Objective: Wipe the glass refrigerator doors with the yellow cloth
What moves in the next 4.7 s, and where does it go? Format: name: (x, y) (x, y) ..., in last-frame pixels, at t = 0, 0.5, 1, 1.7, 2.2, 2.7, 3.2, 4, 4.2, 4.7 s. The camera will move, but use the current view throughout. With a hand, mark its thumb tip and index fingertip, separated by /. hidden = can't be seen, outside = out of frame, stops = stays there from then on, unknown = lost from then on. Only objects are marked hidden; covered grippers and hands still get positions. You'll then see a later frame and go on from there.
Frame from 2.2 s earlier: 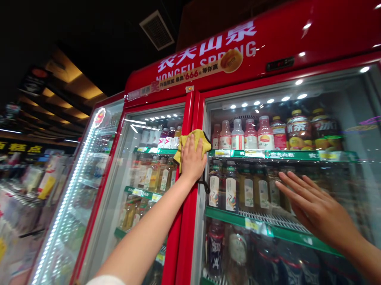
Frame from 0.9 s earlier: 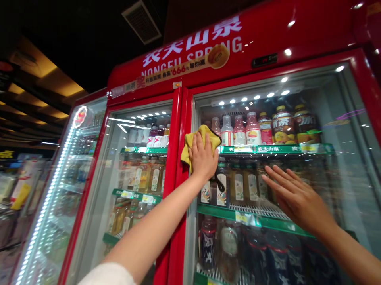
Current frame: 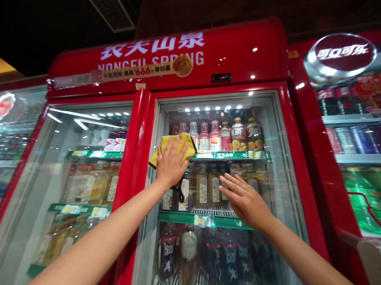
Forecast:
yellow cloth with black trim: (173, 151) (199, 185) (225, 174) (246, 174) (257, 148) (279, 149) (276, 136) (271, 134) (257, 118) (240, 126)
left hand: (188, 159)/(189, 143) (212, 202)/(222, 182) (239, 191)/(248, 171) (260, 192)/(274, 174) (274, 159)/(277, 140) (298, 163)/(303, 145) (297, 145)/(297, 127) (290, 142)/(290, 125) (274, 123)/(273, 107) (255, 133)/(258, 117)
right hand: (232, 197)/(218, 190) (260, 179)/(247, 169) (285, 175)/(269, 163) (300, 177)/(279, 170) (310, 178)/(289, 171) (339, 164)/(319, 152) (306, 146)/(291, 130) (326, 139)/(310, 127) (310, 138)/(293, 128) (297, 148)/(279, 141)

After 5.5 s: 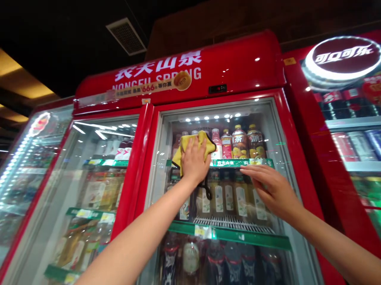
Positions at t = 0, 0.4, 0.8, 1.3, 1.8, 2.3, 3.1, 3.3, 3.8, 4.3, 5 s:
yellow cloth with black trim: (193, 150) (169, 143) (167, 143) (156, 145) (142, 163) (140, 180) (170, 226) (164, 205) (182, 200) (196, 235) (209, 186)
left hand: (208, 154)/(205, 139) (184, 145)/(178, 133) (181, 147)/(176, 134) (163, 155)/(165, 137) (152, 169)/(156, 154) (151, 189)/(155, 171) (182, 244)/(189, 221) (178, 218)/(182, 197) (196, 214)/(202, 193) (206, 263)/(220, 246) (225, 194)/(226, 176)
right hand: (252, 179)/(237, 173) (228, 174)/(216, 170) (220, 172)/(209, 167) (221, 174)/(211, 169) (222, 174)/(212, 169) (223, 175)/(213, 170) (225, 172)/(213, 167) (227, 171)/(213, 166) (228, 170)/(212, 165) (227, 169)/(210, 164) (268, 195)/(250, 191)

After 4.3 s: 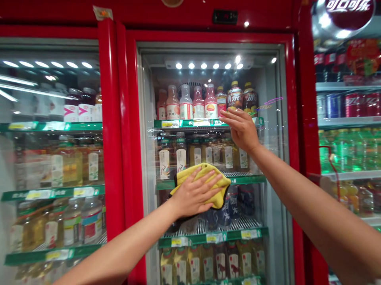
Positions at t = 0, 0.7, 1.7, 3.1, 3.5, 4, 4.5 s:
yellow cloth with black trim: (201, 185) (212, 142) (269, 160) (289, 143) (288, 161) (279, 76) (269, 69)
left hand: (213, 202)/(225, 187) (228, 147)/(229, 130) (286, 171)/(294, 153) (264, 200)/(260, 180) (257, 195)/(263, 172) (252, 150)/(261, 127) (230, 117)/(232, 95)
right hand: (230, 123)/(215, 118) (267, 142)/(252, 141) (327, 166)/(311, 167) (281, 151)/(275, 134) (273, 172)/(271, 155) (261, 80)/(268, 63) (248, 76)/(256, 57)

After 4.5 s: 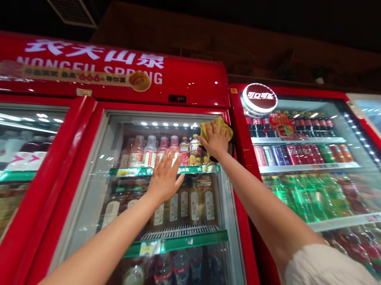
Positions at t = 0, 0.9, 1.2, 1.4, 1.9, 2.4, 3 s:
yellow cloth with black trim: (216, 133) (213, 144) (190, 149) (203, 155) (175, 164) (153, 155) (142, 158)
left hand: (182, 172)/(182, 154) (165, 164)/(163, 147) (164, 166)/(160, 149) (154, 172)/(152, 154) (139, 177)/(138, 157) (118, 190)/(121, 169) (102, 197)/(113, 179)
right hand: (200, 137)/(206, 124) (205, 146)/(202, 137) (178, 159)/(177, 145) (193, 160)/(188, 149) (165, 172)/(158, 160) (141, 164)/(139, 152) (128, 165)/(125, 153)

